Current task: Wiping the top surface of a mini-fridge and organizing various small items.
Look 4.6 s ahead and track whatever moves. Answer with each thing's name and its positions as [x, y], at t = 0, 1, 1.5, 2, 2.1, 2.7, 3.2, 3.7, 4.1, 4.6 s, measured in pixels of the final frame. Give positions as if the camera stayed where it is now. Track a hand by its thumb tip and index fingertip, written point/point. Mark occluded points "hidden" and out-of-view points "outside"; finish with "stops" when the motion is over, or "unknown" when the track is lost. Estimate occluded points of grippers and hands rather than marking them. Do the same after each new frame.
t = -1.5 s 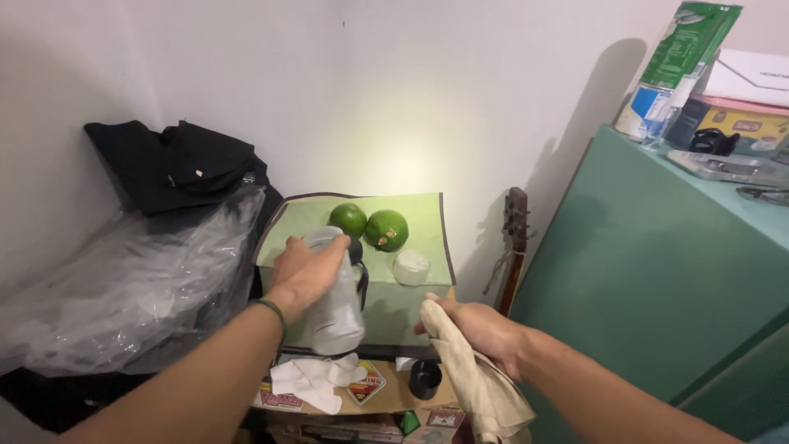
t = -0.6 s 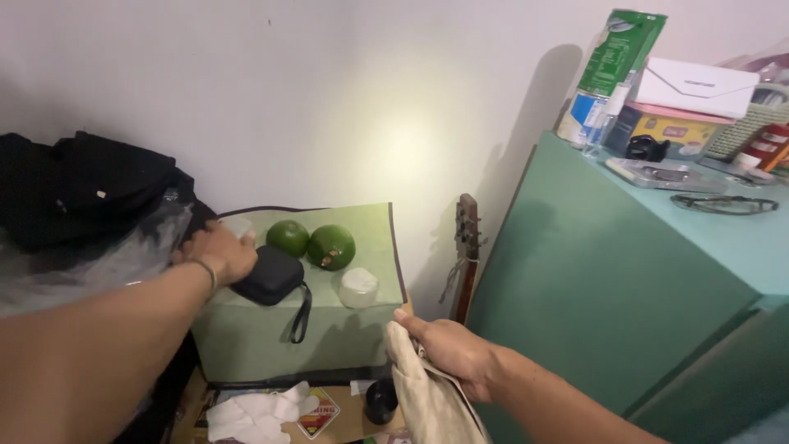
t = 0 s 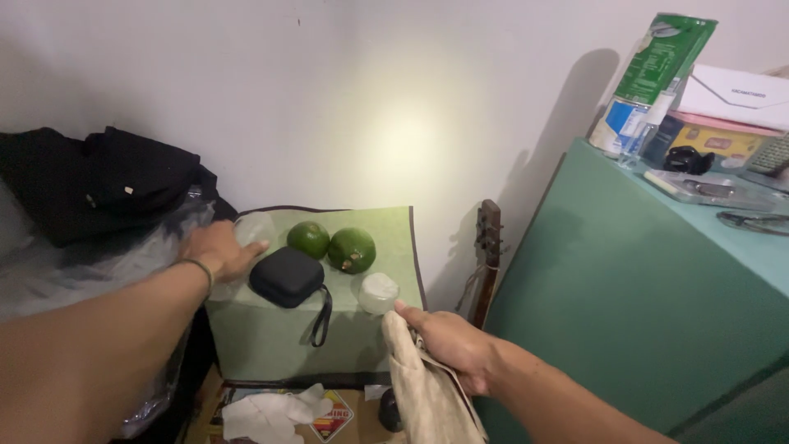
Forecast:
translucent plastic container: [244, 247] [264, 224] stops
beige chamois cloth: [427, 392] [440, 386] outside outside outside hidden hidden outside outside outside
left hand: [264, 247]/[229, 228] [421, 345]/[415, 351] outside outside outside unknown
right hand: [398, 305]/[384, 346] [444, 350]/[436, 353] outside outside unknown

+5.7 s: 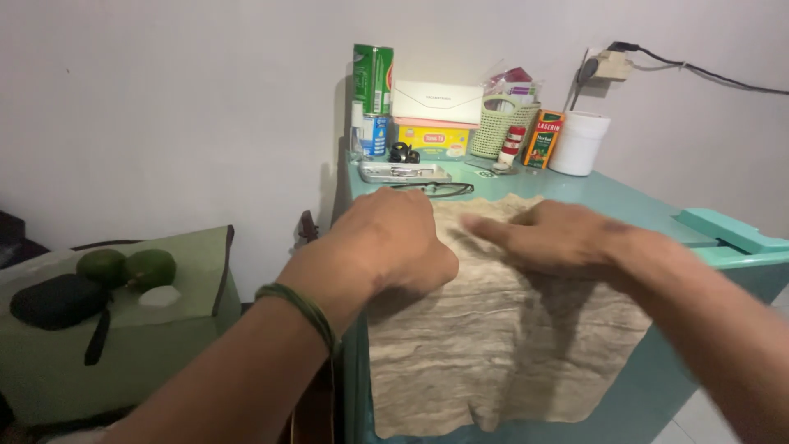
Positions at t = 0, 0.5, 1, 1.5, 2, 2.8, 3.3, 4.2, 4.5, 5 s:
beige chamois cloth: [493, 318] [503, 332] [582, 315] [544, 304] [567, 298] [644, 272] [685, 272] [709, 270] [700, 267] [705, 264]
left hand: [424, 254]/[407, 241] [459, 246]/[447, 239] [557, 252]/[515, 255] [443, 199]/[429, 207] [487, 203]/[457, 214] [576, 211]/[560, 219] [627, 206]/[612, 208] [637, 181]/[603, 196] [609, 197]/[588, 189] [608, 196]/[599, 204]
right hand: [482, 222]/[506, 244] [467, 226]/[469, 219] [624, 233]/[621, 221] [541, 218]/[560, 224] [497, 244]/[476, 238] [688, 175]/[685, 191] [630, 206]/[630, 219] [621, 219]/[595, 224] [618, 222]/[590, 195] [684, 220]/[684, 240]

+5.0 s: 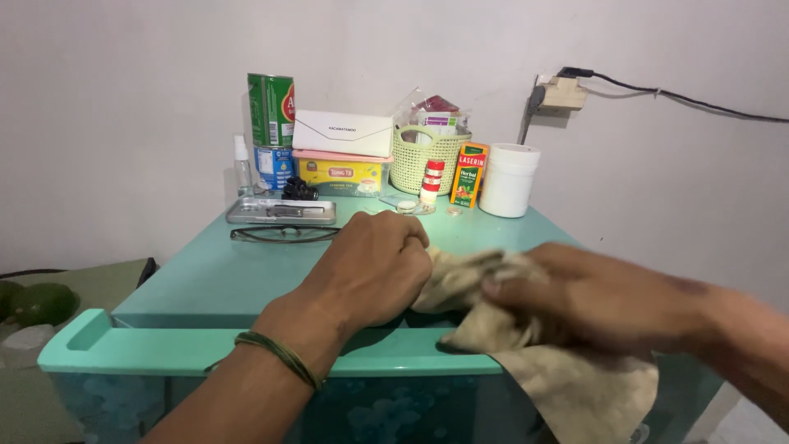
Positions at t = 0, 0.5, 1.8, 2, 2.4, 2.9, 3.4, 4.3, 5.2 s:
beige chamois cloth: [542, 352] [567, 340] [628, 339] [614, 320] [590, 276] [601, 345] [651, 297] [560, 303] [560, 297]
left hand: [408, 253]/[419, 261] [413, 232]/[413, 229] [433, 231]/[430, 239] [437, 234]/[438, 242] [413, 243]/[415, 244] [431, 252]/[428, 256] [404, 238]/[399, 247] [420, 248]/[428, 244] [403, 270]/[406, 266]
right hand: [515, 288]/[528, 313] [461, 237]/[474, 242] [481, 260]/[490, 276] [493, 248]/[496, 275] [538, 171]/[534, 179] [476, 263]/[488, 284] [588, 153]/[573, 174] [434, 250]/[429, 244] [454, 241]/[453, 239]

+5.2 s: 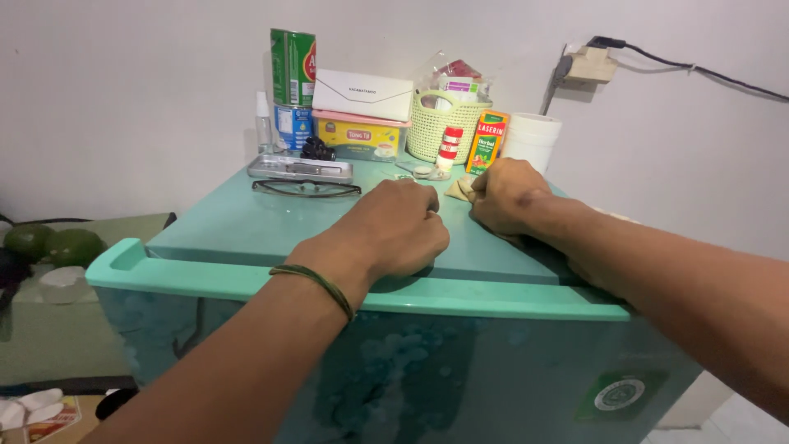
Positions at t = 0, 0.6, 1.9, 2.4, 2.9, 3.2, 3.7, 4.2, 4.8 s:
beige chamois cloth: [579, 261] [607, 277] [605, 254] [668, 318] [518, 277] [546, 289] [485, 287] [502, 253] [207, 249]
left hand: [428, 222]/[429, 221] [430, 224]/[431, 224] [438, 229]/[431, 233] [431, 220]/[434, 221] [362, 219]/[384, 206] [363, 207]/[385, 197] [348, 187]/[372, 194] [171, 169]/[209, 161] [181, 188]/[211, 196]
right hand: [475, 202]/[474, 201] [501, 215]/[485, 208] [521, 208]/[512, 195] [540, 267]/[522, 262] [472, 302]/[449, 299] [521, 310]/[495, 277] [431, 309]/[409, 301] [547, 276]/[523, 262] [155, 269]/[171, 275]

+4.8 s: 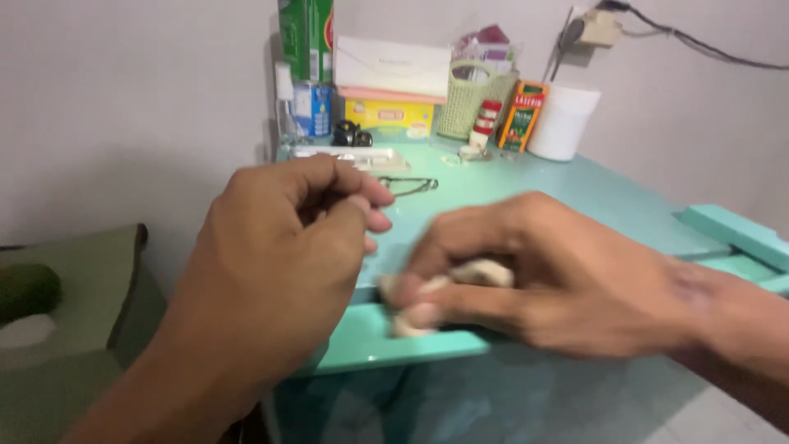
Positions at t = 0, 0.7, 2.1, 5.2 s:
beige chamois cloth: [462, 284] [458, 308] [573, 255] outside
left hand: [356, 208]/[378, 213] [290, 260]/[337, 257] [324, 433]/[305, 246] [471, 316]/[371, 255]
right hand: [420, 319]/[401, 318] [422, 333]/[401, 324] [620, 294]/[559, 287] outside

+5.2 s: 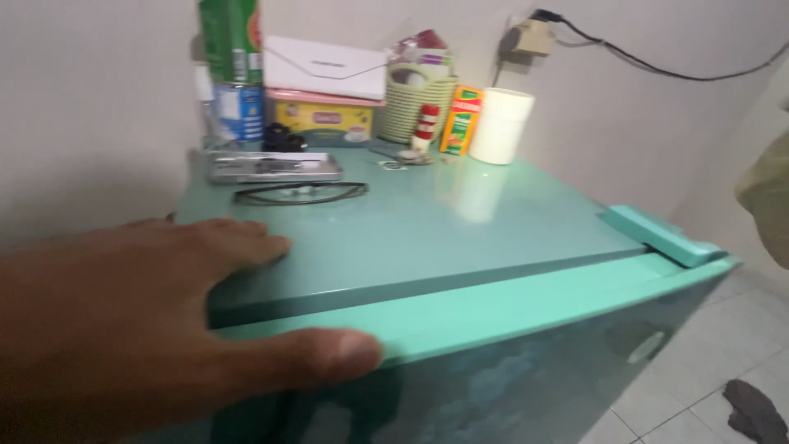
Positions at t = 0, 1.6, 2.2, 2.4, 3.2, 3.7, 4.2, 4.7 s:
beige chamois cloth: [767, 197] [674, 155] [645, 219] [636, 216] [592, 205] [638, 209] [537, 205] [567, 203]
left hand: [338, 341]/[258, 274] [538, 262]/[469, 233] [536, 254]/[473, 227] [533, 255]/[472, 230] [522, 265]/[472, 230] [520, 266]/[470, 228] [525, 266]/[479, 231] [492, 218]/[449, 211]
right hand: [693, 190]/[700, 201] [652, 137]/[646, 177] [680, 226]/[664, 229] unknown

